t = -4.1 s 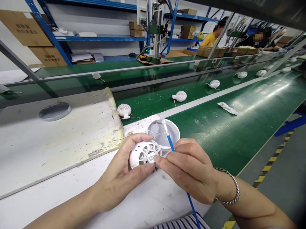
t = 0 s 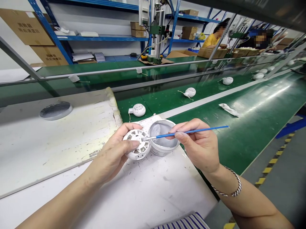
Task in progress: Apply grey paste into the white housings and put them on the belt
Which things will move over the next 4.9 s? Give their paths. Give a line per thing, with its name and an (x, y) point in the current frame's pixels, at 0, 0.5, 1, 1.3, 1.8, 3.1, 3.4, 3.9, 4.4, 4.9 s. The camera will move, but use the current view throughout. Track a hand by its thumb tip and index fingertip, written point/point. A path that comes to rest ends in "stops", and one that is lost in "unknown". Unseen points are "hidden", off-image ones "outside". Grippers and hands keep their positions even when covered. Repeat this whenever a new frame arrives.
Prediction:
blue-handled brush: (185, 132) (218, 119) (196, 123) (191, 124) (190, 114) (182, 120) (182, 134) (180, 171) (209, 153) (186, 166)
white round housing: (137, 144) (89, 118) hidden hidden hidden hidden hidden hidden hidden hidden
white round housing: (139, 110) (139, 110) (139, 110) (135, 113) (121, 98) (135, 137) (135, 142) (128, 142) (137, 159) (148, 164)
left hand: (140, 140)/(140, 130) (100, 119)/(92, 111) unknown
right hand: (175, 134)/(180, 135) (199, 117)/(204, 118) (180, 124)/(180, 124) (178, 125)/(178, 126) (187, 111)/(189, 114) (184, 116)/(186, 119) (177, 134)/(183, 134) (173, 169)/(166, 178) (190, 152)/(186, 154) (169, 158)/(164, 160)

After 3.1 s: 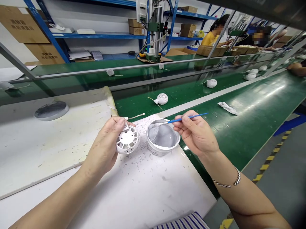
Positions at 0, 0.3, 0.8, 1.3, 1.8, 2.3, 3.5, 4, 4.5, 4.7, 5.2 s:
blue-handled brush: (180, 120) (180, 134) (178, 172) (207, 154) (185, 167) (180, 171) (175, 171) (205, 141) (200, 117) (194, 120) (187, 116)
white round housing: (127, 139) (129, 144) (123, 145) (131, 162) (145, 166) (146, 162) (141, 166) hidden hidden hidden hidden
white round housing: (162, 99) (162, 99) (162, 99) (162, 99) (162, 99) (162, 99) (162, 99) (162, 99) (162, 99) (132, 108) (120, 94)
left hand: (126, 118)/(128, 125) (130, 122)/(135, 128) (126, 121)/(131, 129) (131, 130)/(143, 144) (152, 150)/(153, 148) (158, 170)/(150, 144) (146, 162)/(146, 155) unknown
right hand: (182, 115)/(184, 118) (175, 134)/(181, 133) (170, 170)/(163, 179) (188, 152)/(184, 155) (167, 159)/(161, 161) (180, 179)/(162, 172) (164, 174)/(153, 168) (187, 127)/(182, 121) (182, 118)/(179, 116) (178, 122)/(175, 122) (176, 119)/(177, 118)

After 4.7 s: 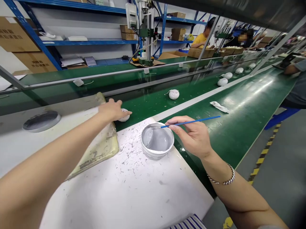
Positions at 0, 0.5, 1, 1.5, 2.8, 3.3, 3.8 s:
blue-handled brush: (185, 123) (179, 120) (173, 117) (179, 116) (179, 184) (177, 147) (173, 181)
white round housing: (124, 115) (107, 105) (94, 119) (111, 138) (120, 161) (124, 168) (137, 198)
left hand: (131, 112)/(120, 105) (107, 100)/(109, 100) (89, 114)/(97, 108) (127, 143)/(118, 121) (122, 136)/(131, 141) (126, 138)/(135, 146) (136, 162)/(149, 173)
right hand: (171, 125)/(167, 125) (168, 123)/(170, 122) (174, 112)/(175, 117) (176, 112)/(178, 115) (161, 178)/(153, 194) (175, 148)/(178, 145) (150, 180)/(146, 179)

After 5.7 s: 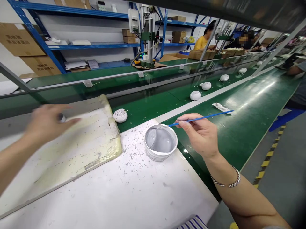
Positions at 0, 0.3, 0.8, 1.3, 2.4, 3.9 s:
blue-handled brush: (195, 120) (189, 120) (187, 120) (180, 121) (178, 119) (175, 133)
white round housing: (120, 116) (123, 115) (99, 104) (107, 117) (125, 134) (133, 151)
left hand: (89, 113)/(82, 105) (133, 115)/(131, 113) (99, 100)/(96, 99) (119, 127)/(104, 105) (136, 146)/(127, 120) (130, 131)/(138, 136)
right hand: (179, 122)/(178, 120) (175, 124)/(174, 123) (174, 123)/(174, 124) (171, 123)/(173, 125) (178, 116)/(179, 118) (165, 135)/(169, 134)

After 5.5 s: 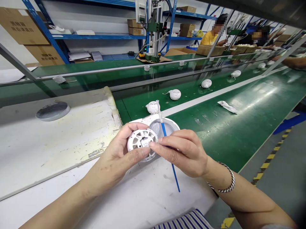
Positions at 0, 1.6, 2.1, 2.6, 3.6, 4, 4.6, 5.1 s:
blue-handled brush: (168, 146) (192, 118) (191, 116) (184, 113) (184, 113) (183, 120) (189, 164) (200, 151)
white round housing: (153, 107) (137, 115) (132, 114) (104, 109) (134, 136) (132, 144) (135, 149) (136, 150)
left hand: (147, 146)/(146, 130) (148, 110)/(141, 108) (140, 116)/(134, 109) (97, 100)/(109, 102) (141, 139)/(138, 126) (129, 126)/(136, 131) (132, 129)/(139, 134) (133, 130)/(141, 135)
right hand: (165, 147)/(152, 145) (179, 120)/(176, 121) (178, 119)/(179, 118) (183, 109)/(183, 113) (184, 110)/(185, 112) (182, 117)/(183, 118) (172, 161)/(166, 166) (182, 153)/(187, 154)

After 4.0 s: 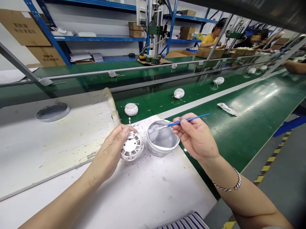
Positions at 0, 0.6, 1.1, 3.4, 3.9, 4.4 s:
blue-handled brush: (182, 122) (187, 168) (198, 155) (202, 130) (206, 122) (198, 119)
white round housing: (131, 146) (133, 151) (134, 153) hidden hidden hidden
left hand: (128, 128)/(135, 133) (131, 131)/(139, 136) (132, 132)/(140, 137) unknown
right hand: (181, 120)/(182, 120) (170, 163)/(164, 169) (181, 156)/(185, 157) (187, 119)/(180, 112) (188, 118)/(184, 112) (182, 121)/(179, 119)

